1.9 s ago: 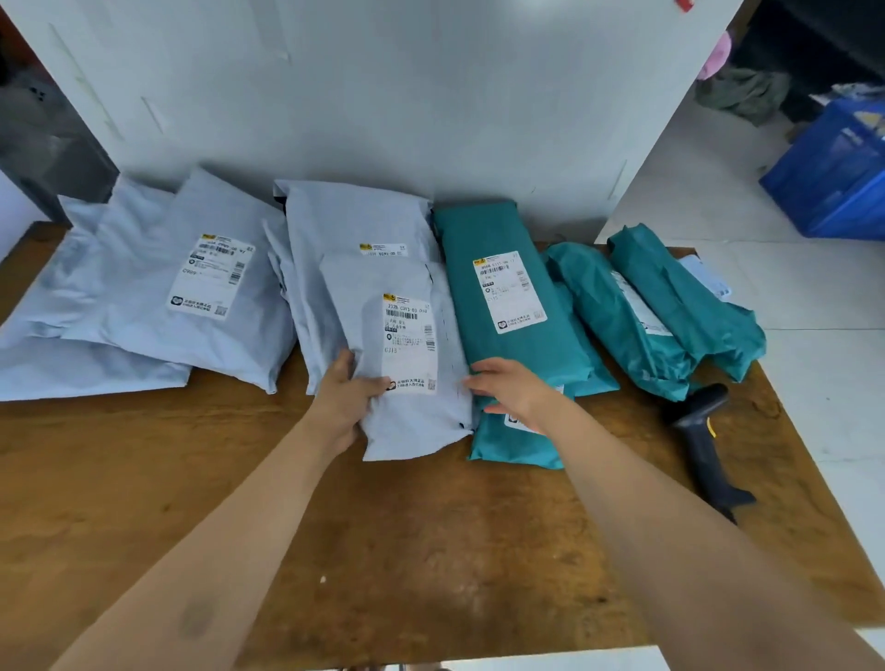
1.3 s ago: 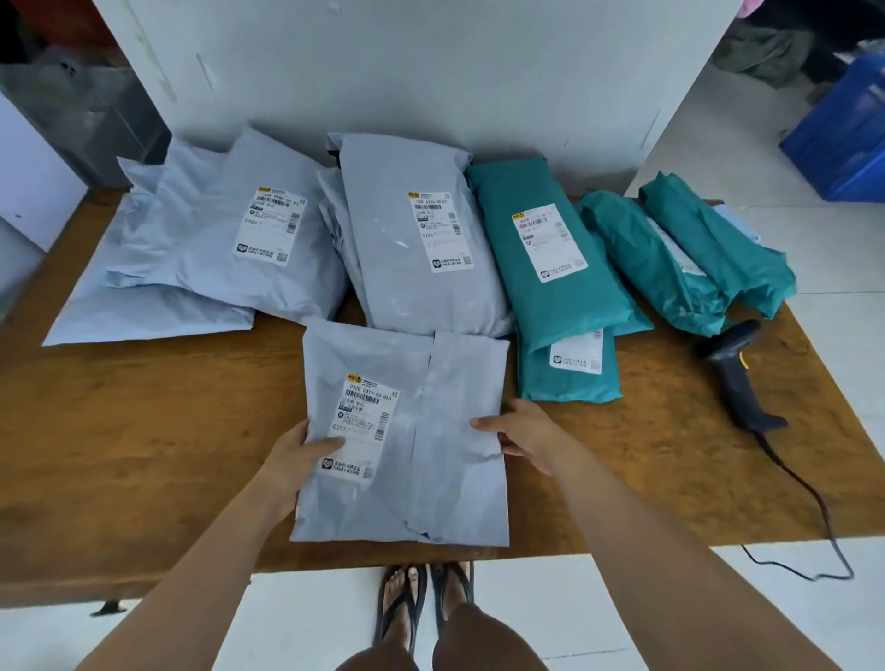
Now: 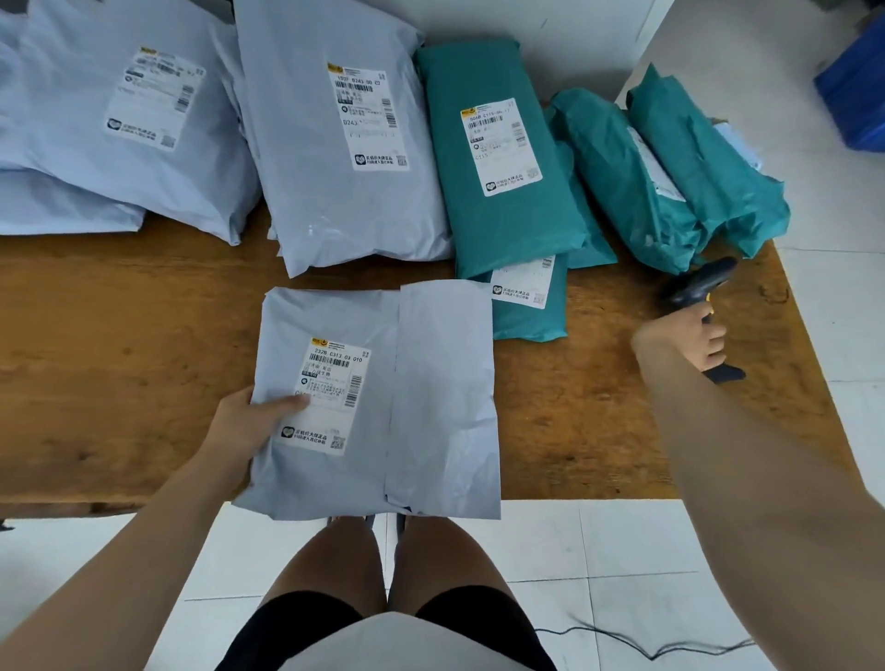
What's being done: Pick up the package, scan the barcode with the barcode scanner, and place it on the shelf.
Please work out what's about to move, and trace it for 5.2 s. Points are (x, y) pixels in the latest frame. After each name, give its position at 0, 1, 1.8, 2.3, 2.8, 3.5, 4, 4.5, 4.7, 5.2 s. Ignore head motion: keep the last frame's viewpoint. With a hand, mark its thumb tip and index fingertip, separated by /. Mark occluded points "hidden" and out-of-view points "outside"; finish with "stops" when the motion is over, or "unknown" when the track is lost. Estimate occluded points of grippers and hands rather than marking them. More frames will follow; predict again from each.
flat gray mailer bag: (376, 401) (381, 402) (391, 401) (297, 403) (200, 373) (211, 374) (217, 374) (644, 480) outside outside
black barcode scanner: (698, 311) (414, 430) (357, 447) (459, 402) (422, 359) (430, 366) stops
left hand: (313, 398)/(301, 396) (288, 397)/(283, 395) (288, 400)/(279, 393) (161, 379)/(158, 380) (72, 376)/(46, 379) (44, 390)/(41, 375) (19, 370)/(24, 341) (547, 445)/(569, 407) outside outside
right hand: (659, 340)/(703, 315) (395, 461)/(402, 445) (324, 460)/(330, 452) (425, 403)/(433, 401) (399, 388)/(422, 364) (259, 354)/(313, 322) (253, 343)/(267, 338) (858, 643)/outside outside unknown

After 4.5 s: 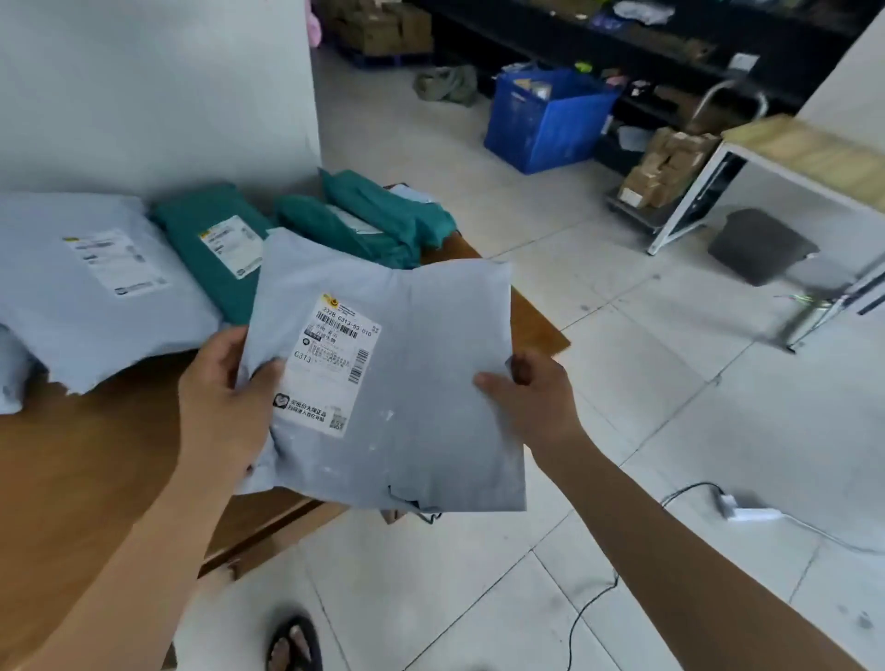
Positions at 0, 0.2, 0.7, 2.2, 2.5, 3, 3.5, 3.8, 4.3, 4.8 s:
flat gray mailer bag: (387, 376) (606, 354) (817, 196) outside outside outside (124, 16) (113, 9) (113, 9) hidden
left hand: (275, 362)/(270, 333) (524, 313)/(520, 278) (739, 166)/(740, 139) outside outside outside outside outside (460, 14)/(458, 1) (677, 98)/(699, 92)
right hand: (474, 372)/(489, 365) (711, 382)/(741, 382) outside outside outside outside outside outside outside (587, 61)/(591, 59)

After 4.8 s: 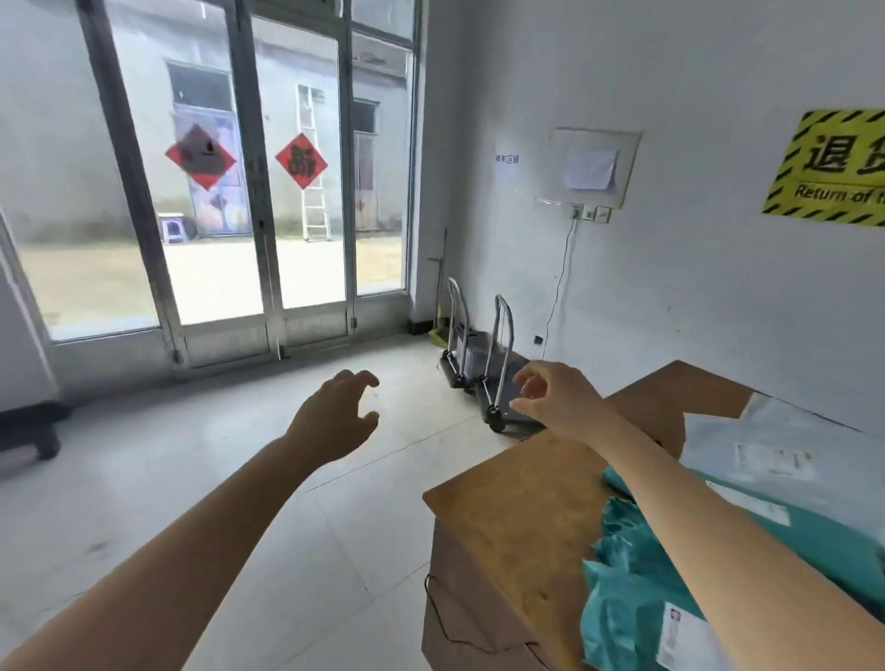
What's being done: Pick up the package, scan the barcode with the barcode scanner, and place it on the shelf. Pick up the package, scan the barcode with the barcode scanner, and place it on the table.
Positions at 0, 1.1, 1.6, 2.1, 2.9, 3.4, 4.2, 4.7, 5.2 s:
black barcode scanner: (617, 438) (617, 438) (617, 438) (617, 438) (617, 438) (623, 440) (642, 382) stops
large gray mailer bag: hidden (777, 466) (777, 466) (777, 466) (760, 458) (736, 450) (659, 436) (661, 433) (664, 411)
left hand: (376, 411)/(376, 380) (459, 278)/(468, 270) (559, 286)/(569, 282) (665, 327)/(681, 327) (725, 418)/(733, 429) (711, 416)/(736, 423) (648, 405)/(658, 414) (648, 404)/(661, 413) (660, 384)/(665, 387)
right hand: (510, 404)/(510, 386) (510, 288)/(517, 285) (598, 308)/(608, 310) (670, 351)/(681, 357) (628, 424)/(628, 440) (614, 427)/(625, 445) (637, 376)/(643, 379) stops

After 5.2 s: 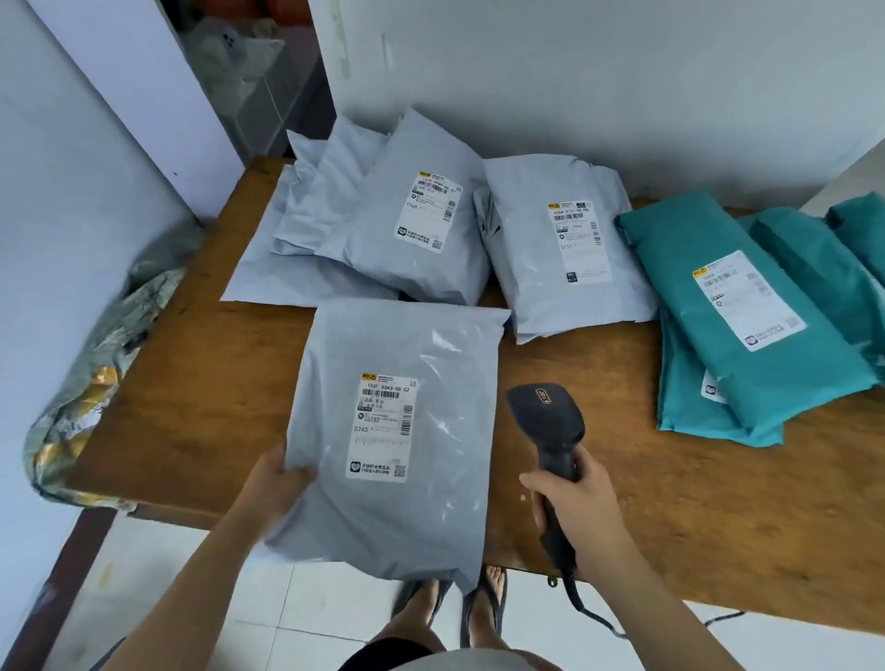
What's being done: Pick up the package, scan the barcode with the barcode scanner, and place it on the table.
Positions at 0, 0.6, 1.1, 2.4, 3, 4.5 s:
black barcode scanner: (556, 459) (532, 439) (562, 426) (569, 473) (563, 484) (621, 418)
large gray mailer bag: (394, 436) (235, 416) (256, 311) stops
gray mailer bag with black-marked label: (570, 246) (570, 246) (570, 246) (539, 445) (536, 451) (208, 421)
left hand: (313, 469)/(317, 454) (121, 454)/(121, 436) (396, 320)/(395, 300) (450, 462)/(440, 479) (451, 470)/(442, 462) (523, 314)/(506, 330)
right hand: (525, 478)/(533, 466) (504, 462)/(507, 445) (531, 444)/(541, 433) (539, 488)/(540, 472) (533, 500)/(531, 490) (580, 429)/(598, 412)

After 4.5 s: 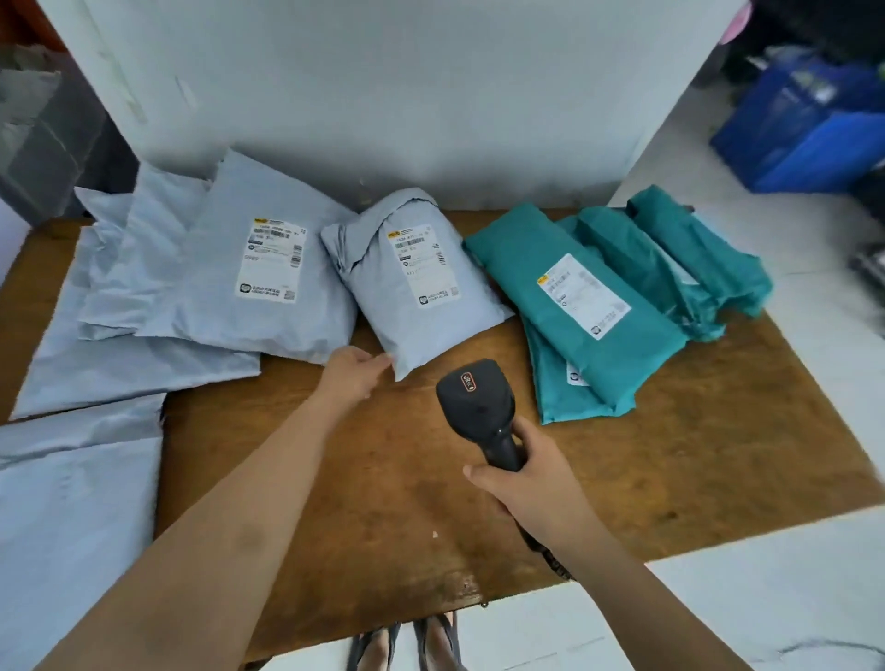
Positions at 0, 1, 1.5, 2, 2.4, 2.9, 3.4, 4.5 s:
black barcode scanner: (498, 443) (463, 484) (455, 484) (470, 459) (368, 484) (392, 467) (483, 439) (385, 485)
gray mailer bag with folded flap: (415, 281) (395, 444) (394, 446) (371, 449) outside (16, 579) stops
plump gray mailer bag: (256, 266) (256, 266) (256, 266) (256, 266) (256, 266) (256, 266) (275, 264) (343, 450)
left hand: (395, 351)/(381, 371) (367, 531)/(351, 517) (364, 458)/(341, 460) (343, 472)/(315, 447) outside (17, 447)/outside (245, 288)/(165, 287) (301, 477)/(255, 485)
right hand: (464, 466)/(477, 442) (431, 508)/(440, 499) (425, 515)/(433, 501) (429, 486)/(438, 471) (330, 521)/(345, 508) (354, 501)/(366, 490) (441, 463)/(457, 457) (358, 519)/(366, 508)

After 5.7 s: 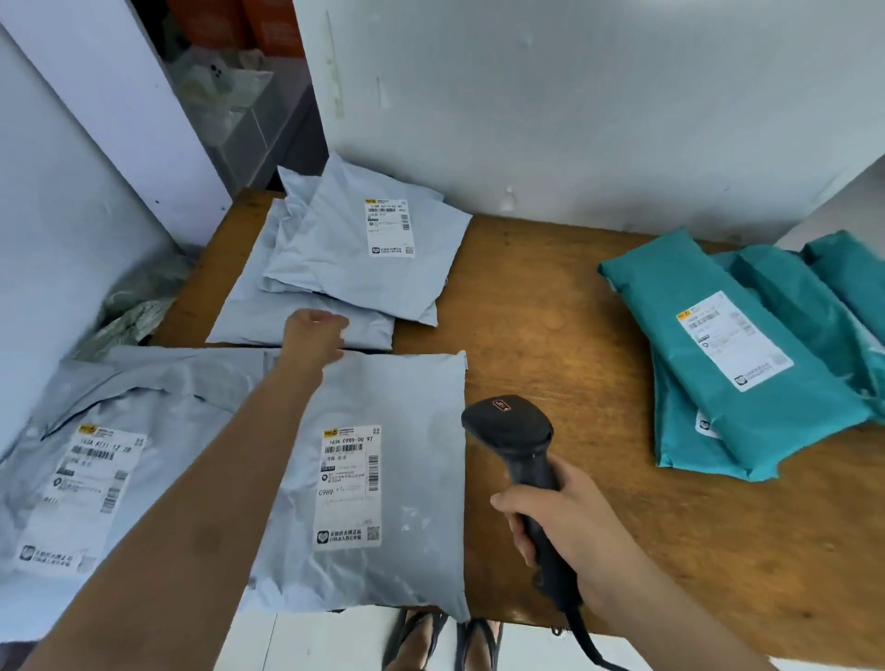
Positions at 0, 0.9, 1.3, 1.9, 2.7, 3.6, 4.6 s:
black barcode scanner: (528, 473) (593, 441) (651, 531) (634, 509) (644, 512) (639, 502) (621, 503)
small thin gray mailer bag: (371, 242) (482, 366) (578, 470) (575, 472) (575, 472) (577, 471) (404, 458)
left hand: (344, 318)/(342, 320) (491, 399)/(484, 385) (488, 455)/(484, 462) (508, 454)/(492, 442) (505, 443)/(490, 426) (504, 444)/(495, 427) (288, 409)/(258, 393)
right hand: (489, 500)/(495, 483) (548, 454)/(563, 447) (605, 538)/(619, 534) (603, 523)/(606, 513) (611, 527)/(612, 515) (606, 520)/(608, 512) (576, 509)/(593, 515)

